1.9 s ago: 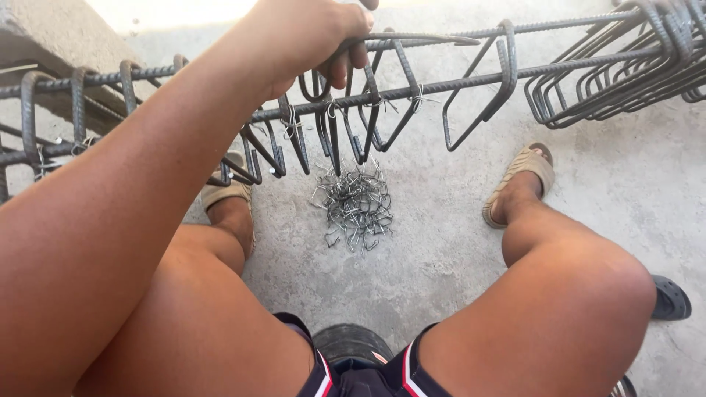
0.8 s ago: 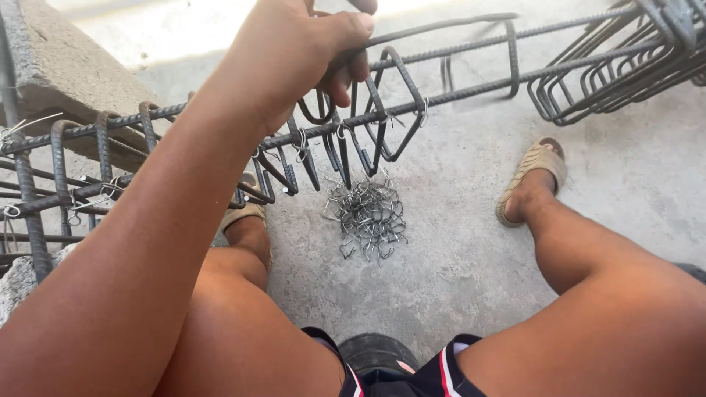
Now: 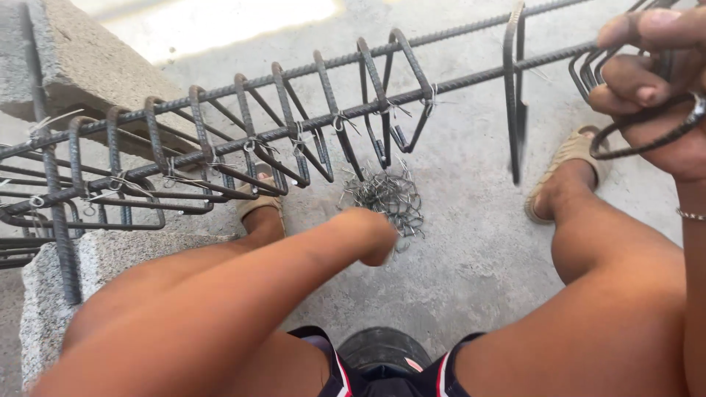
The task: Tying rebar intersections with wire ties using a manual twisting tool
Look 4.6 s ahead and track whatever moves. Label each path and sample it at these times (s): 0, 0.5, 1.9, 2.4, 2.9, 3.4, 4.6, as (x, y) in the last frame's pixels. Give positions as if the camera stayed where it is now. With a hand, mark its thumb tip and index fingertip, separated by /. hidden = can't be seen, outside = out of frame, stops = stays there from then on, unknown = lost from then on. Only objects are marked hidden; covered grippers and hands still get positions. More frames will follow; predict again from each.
steel twisting hook with looped handle: (660, 83) (659, 66) (648, 78) (638, 54) (564, 34) (514, 37) (475, 40)
rectangular rebar stirrup: (515, 90) (515, 90) (515, 90) (515, 90) (515, 90) (472, 77) (439, 81)
doubled wire tie: hidden hidden (372, 209) (468, 191) (442, 83) (317, 53) (315, 69)
left hand: (375, 244)/(374, 245) (363, 224)/(360, 209) (374, 202)/(368, 189) (481, 198)/(486, 201) (423, 102)/(459, 106) (326, 74)/(352, 67) (327, 94)/(344, 82)
right hand: (661, 27)/(632, 23) (660, 16)/(650, 10) (678, 16)/(630, 8) outside (533, 44)/(521, 22) (486, 61)/(481, 59) (444, 64)/(446, 56)

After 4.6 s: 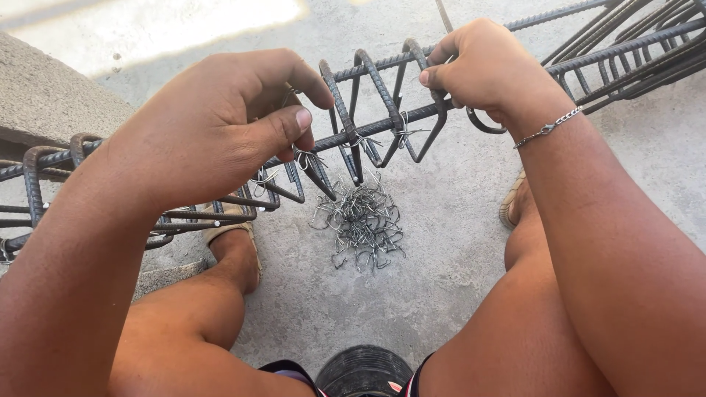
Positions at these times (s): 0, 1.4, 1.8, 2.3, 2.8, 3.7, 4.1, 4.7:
steel twisting hook with looped handle: (460, 55) (456, 42) (457, 42) (451, 48) (440, 51) (427, 56) (424, 60) (501, 42)
rectangular rebar stirrup: (424, 99) (413, 104) (408, 103) (416, 103) (409, 111) (418, 110) (419, 110) (408, 102)
doubled wire tie: (291, 95) hidden (323, 36) (294, 25) (299, 25) (315, 24) (311, 29) (341, 25)
left hand: (304, 121)/(323, 107) (320, 96)/(339, 80) (391, 124)/(326, 42) (375, 102)/(325, 32) (342, 36)/(325, 9) (257, 21)/(296, 27) (269, 30)/(292, 37) (300, 24)/(331, 45)
right hand: (428, 79)/(431, 71) (439, 49)/(437, 23) (435, 47)/(432, 8) (419, 46)/(424, 70) (415, 56)/(409, 17) (404, 75)/(405, 31) (409, 78)/(405, 42) (485, 42)/(487, 49)

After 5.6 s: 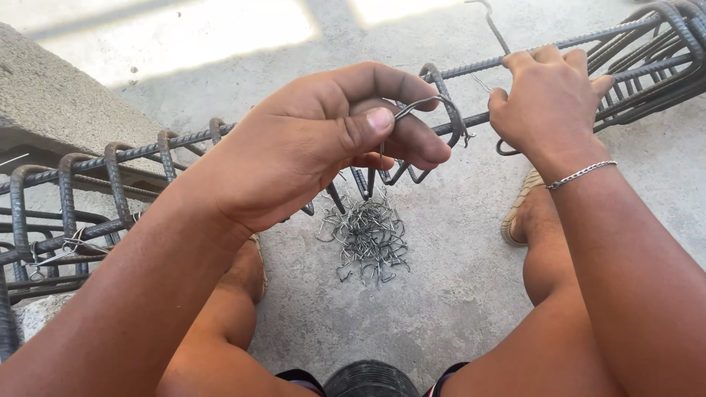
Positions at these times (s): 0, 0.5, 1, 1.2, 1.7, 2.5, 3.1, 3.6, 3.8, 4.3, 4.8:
steel twisting hook with looped handle: (510, 57) (493, 75) stops
doubled wire tie: (428, 101) (424, 97) (467, 115) (462, 143) (455, 163) (467, 120) (493, 132) (505, 156) (512, 162) (538, 238) (579, 281)
left hand: (391, 115)/(430, 100) (389, 104)/(424, 91) (433, 130)/(478, 139) (435, 152)/(470, 173) (432, 186)/(427, 230) (419, 147)/(437, 156) (482, 154)/(487, 192) (491, 177)/(519, 215) (491, 174)/(511, 237) (530, 261)/(556, 287) (578, 354)/(585, 341)
right hand: (502, 90)/(514, 61) (498, 126)/(466, 113) (502, 154)/(499, 136) (489, 185)/(494, 172) (485, 191)/(499, 180) (496, 125)/(524, 109) (511, 126)/(516, 99) (559, 159)/(502, 140) (551, 170)/(498, 148) (574, 191)/(537, 159) (598, 295)/(599, 220)

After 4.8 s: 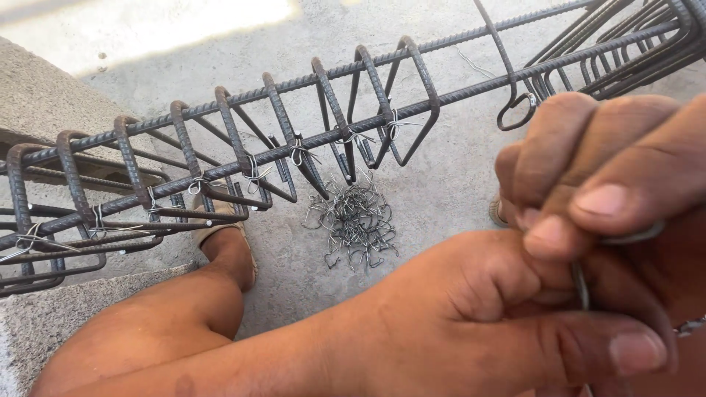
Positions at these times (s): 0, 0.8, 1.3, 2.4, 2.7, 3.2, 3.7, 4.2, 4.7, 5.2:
doubled wire tie: (578, 276) (516, 153) (465, 141) (491, 165) (505, 173) (481, 168) (420, 164) (415, 199) (434, 222) (478, 147)
left hand: (578, 353)/(583, 335) (492, 198)/(536, 225) (454, 160)/(457, 206) (447, 163)/(456, 218) (463, 169)/(471, 233) (449, 191)/(435, 227) (375, 181)/(373, 183) (368, 194)/(362, 219) (405, 223)/(394, 232) (444, 162)/(448, 187)
right hand: (603, 294)/(603, 211) (629, 134)/(560, 103) (492, 143)/(486, 115) (583, 163)/(538, 131) (610, 170)/(572, 142) (578, 133)/(549, 118) (429, 180)/(427, 163) (416, 220)/(471, 225) (449, 261)/(478, 255) (539, 159)/(517, 115)

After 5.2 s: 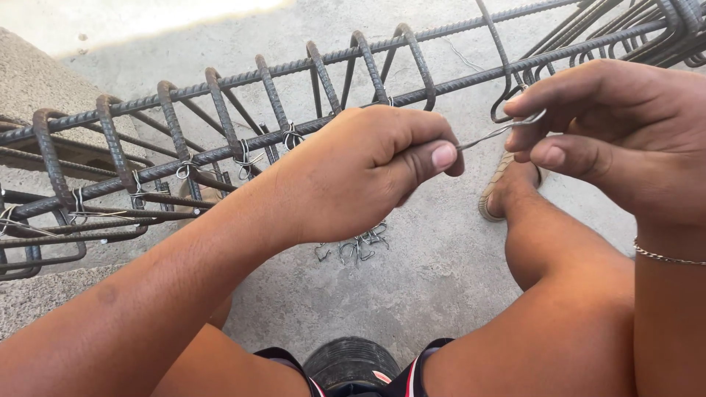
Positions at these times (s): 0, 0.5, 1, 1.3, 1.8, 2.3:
doubled wire tie: (481, 139) (476, 116) (471, 112) (520, 135) (506, 148) (489, 136)
left hand: (448, 152)/(450, 179) (440, 134)/(450, 171) (452, 130)/(479, 173) (485, 157)/(499, 226) (486, 178)/(508, 235) (474, 183)/(485, 194)
right hand: (540, 153)/(520, 109) (505, 124)/(497, 94) (551, 64)/(504, 78) (639, 24)/(584, 58) (591, 64)/(551, 88) (574, 49)/(542, 63)

